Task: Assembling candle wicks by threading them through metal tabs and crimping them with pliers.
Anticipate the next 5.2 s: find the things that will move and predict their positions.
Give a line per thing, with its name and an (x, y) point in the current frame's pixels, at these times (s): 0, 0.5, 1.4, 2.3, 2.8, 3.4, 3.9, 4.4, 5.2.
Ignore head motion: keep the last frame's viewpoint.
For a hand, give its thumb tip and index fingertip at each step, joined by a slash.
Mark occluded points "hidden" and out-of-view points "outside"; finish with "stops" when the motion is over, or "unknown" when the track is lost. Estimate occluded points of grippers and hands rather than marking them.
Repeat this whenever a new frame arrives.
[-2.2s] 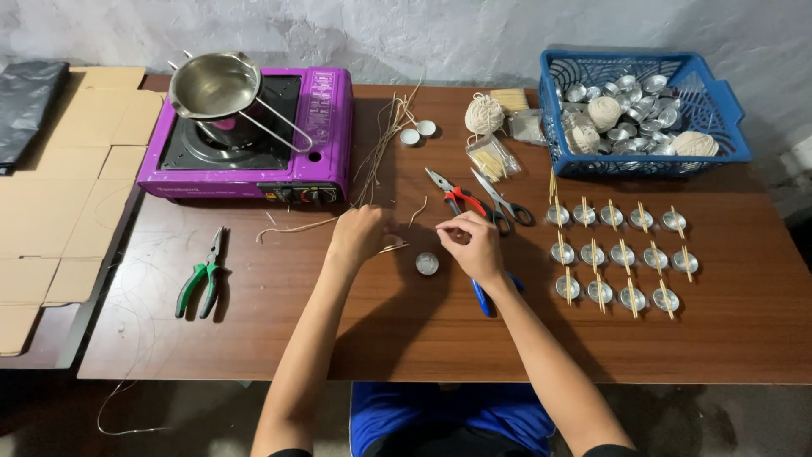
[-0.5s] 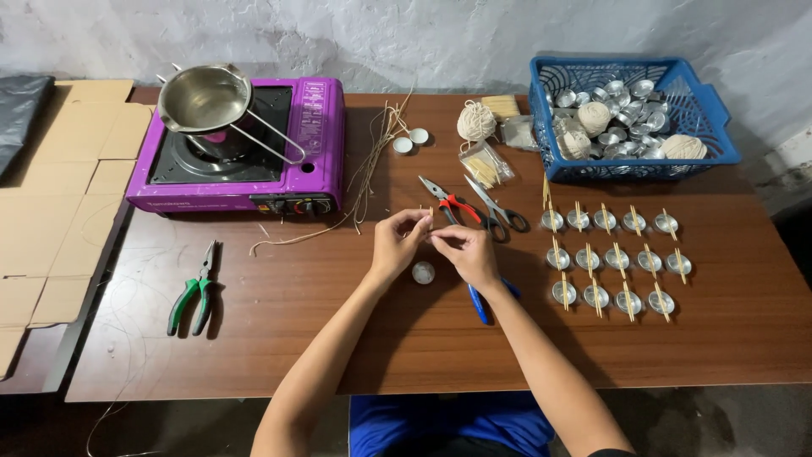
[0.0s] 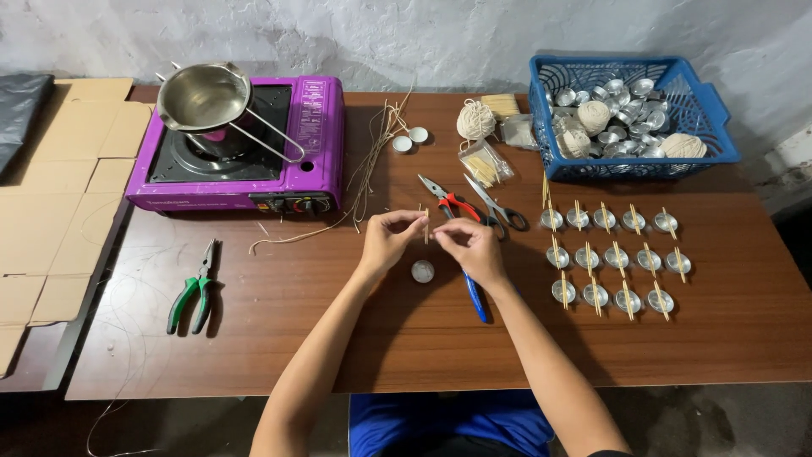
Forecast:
pair of thin wooden sticks: (426, 228) (435, 236) (438, 234) (433, 234) (437, 234) (436, 236) (440, 232) stops
left hand: (429, 221)/(429, 212) (438, 233)/(434, 214) (445, 232)/(440, 224) (439, 233)/(437, 231) (442, 237)/(440, 228) (441, 236)/(427, 221) (442, 235)/(425, 215) (449, 234)/(447, 224) (449, 238)/(445, 223)
right hand: (433, 236)/(432, 228) (440, 231)/(439, 223) (442, 230)/(440, 222) (436, 229)/(440, 224) (437, 231)/(441, 225) (434, 231)/(439, 227) (442, 229)/(442, 222) stops

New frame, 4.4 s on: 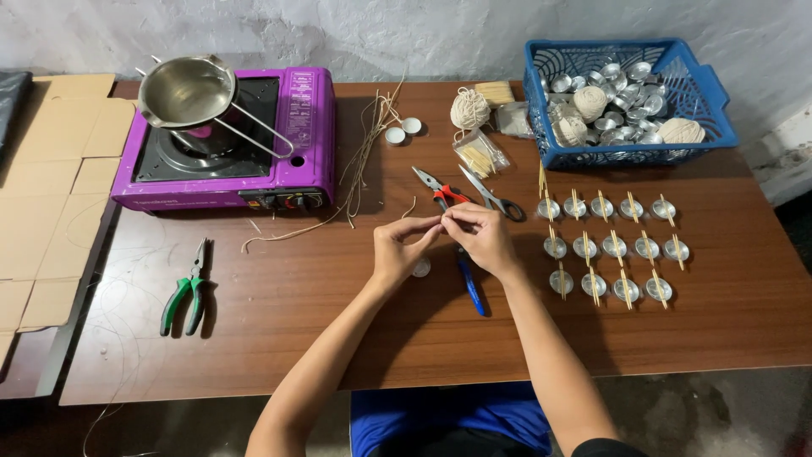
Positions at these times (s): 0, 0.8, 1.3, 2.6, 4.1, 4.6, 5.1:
pair of thin wooden sticks: (440, 225) (442, 226) (445, 226) (446, 227) (444, 242) (439, 224) (436, 223)
right hand: (441, 221)/(438, 215) (443, 220)/(442, 217) (446, 220)/(446, 219) (443, 226)/(444, 226) (446, 234)/(445, 230) (444, 224)/(441, 222) (438, 222)/(435, 217)

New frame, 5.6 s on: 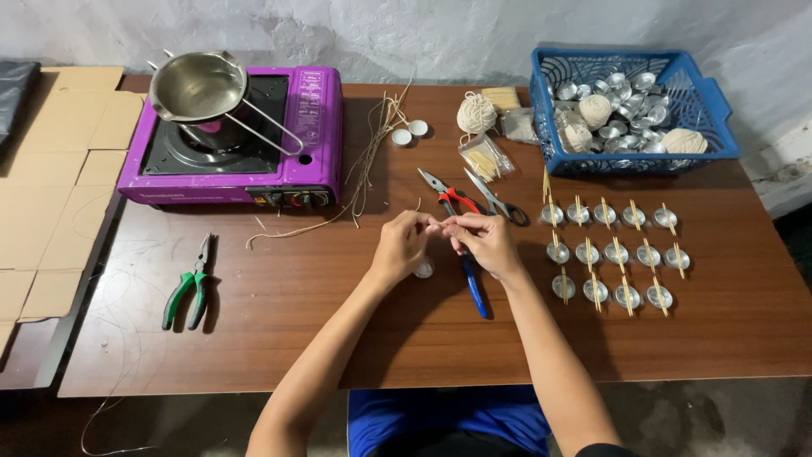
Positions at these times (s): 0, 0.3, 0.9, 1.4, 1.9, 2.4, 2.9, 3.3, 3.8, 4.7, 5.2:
left hand: (434, 228)/(434, 225) (429, 221)/(435, 221) (430, 235)/(421, 233) (437, 234)/(437, 217) (446, 230)/(437, 208) (445, 231)/(439, 211) (440, 226)/(430, 205) (443, 229)/(433, 210) (442, 231)/(433, 211) (440, 230)/(442, 223) (436, 234)/(433, 232)

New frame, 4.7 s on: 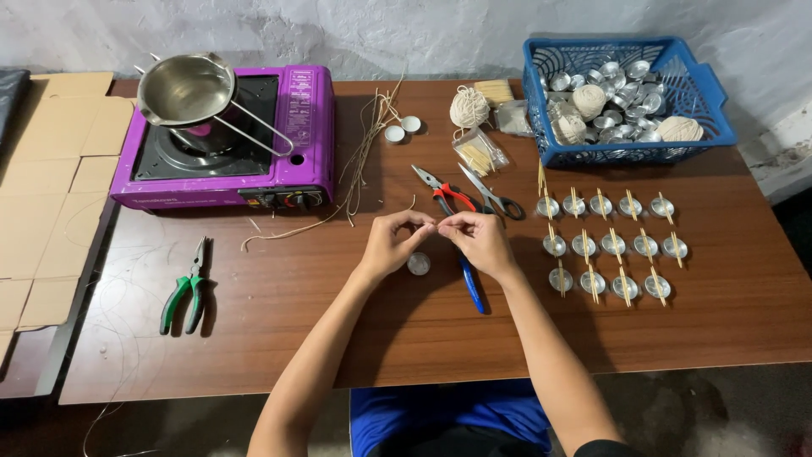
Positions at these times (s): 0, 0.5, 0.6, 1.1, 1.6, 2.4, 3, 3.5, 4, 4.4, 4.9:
pair of thin wooden sticks: (435, 227) (434, 232) (435, 230) (435, 232) (433, 231) (434, 226) (409, 216) (405, 202) stops
red-handled needle-nose pliers: (443, 190) (443, 190) (443, 190) (443, 190) (443, 190) (443, 190) (442, 191) (443, 190) (437, 218) (432, 219) (429, 223)
left hand: (433, 227)/(435, 220) (429, 231)/(427, 229) (431, 229)/(430, 228) (433, 236)/(433, 230) (431, 233)/(427, 228) (430, 229)/(430, 227) (408, 204)/(413, 204) (400, 204)/(396, 182) (399, 200)/(383, 179) stops
right hand: (438, 226)/(439, 224) (437, 231)/(436, 229) (439, 231)/(438, 228) (437, 234)/(436, 228) (438, 230)/(437, 226) (440, 228)/(439, 224) (441, 212)/(450, 202) (441, 199)/(457, 201) (444, 229)/(454, 240) (440, 232)/(450, 241) (434, 235)/(446, 246)

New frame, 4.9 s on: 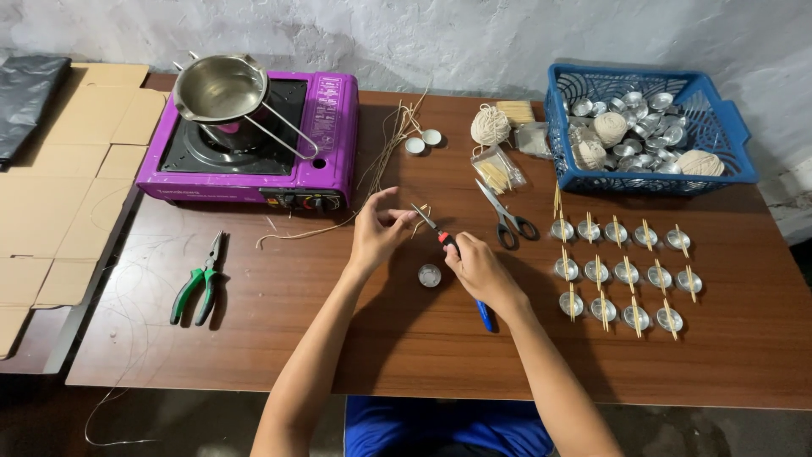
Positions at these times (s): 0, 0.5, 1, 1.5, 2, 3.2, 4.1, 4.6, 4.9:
red-handled needle-nose pliers: (444, 236) (443, 233) (440, 232) (441, 232) (441, 231) (442, 233) (456, 223) (442, 232) (442, 232)
blue-handled cutters: (486, 314) (502, 299) (502, 300) (502, 300) (502, 300) (502, 300) (477, 307) stops
left hand: (416, 215)/(399, 189) (417, 205)/(419, 205) stops
right hand: (448, 249)/(459, 260) (448, 246)/(455, 256) (444, 245)/(448, 255) (447, 246)/(452, 255) (445, 246)/(453, 249) (448, 245)/(453, 256) (460, 238)/(468, 248) (445, 244)/(451, 254) (445, 244)/(453, 251)

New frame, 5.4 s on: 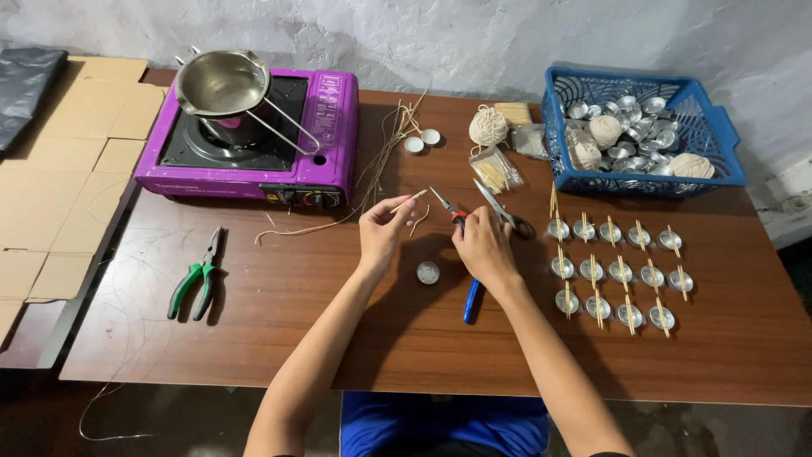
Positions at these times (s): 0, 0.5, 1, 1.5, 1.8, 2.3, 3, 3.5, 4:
pair of thin wooden sticks: (409, 202) (415, 209) (430, 222) (439, 219) (445, 219) (446, 219) (442, 224) stops
left hand: (415, 202)/(411, 195) (426, 209)/(420, 202) (440, 223)/(437, 214) (432, 221)/(432, 217) (436, 223)/(437, 220) (437, 224)/(439, 220) (437, 227)/(438, 222) stops
right hand: (456, 229)/(471, 227) (447, 218)/(460, 200) (445, 218)/(444, 213) (447, 218)/(448, 212) (449, 213)/(450, 210) (449, 212)/(448, 211) (451, 223)/(450, 219) (450, 229)/(449, 228) (450, 233)/(447, 226)

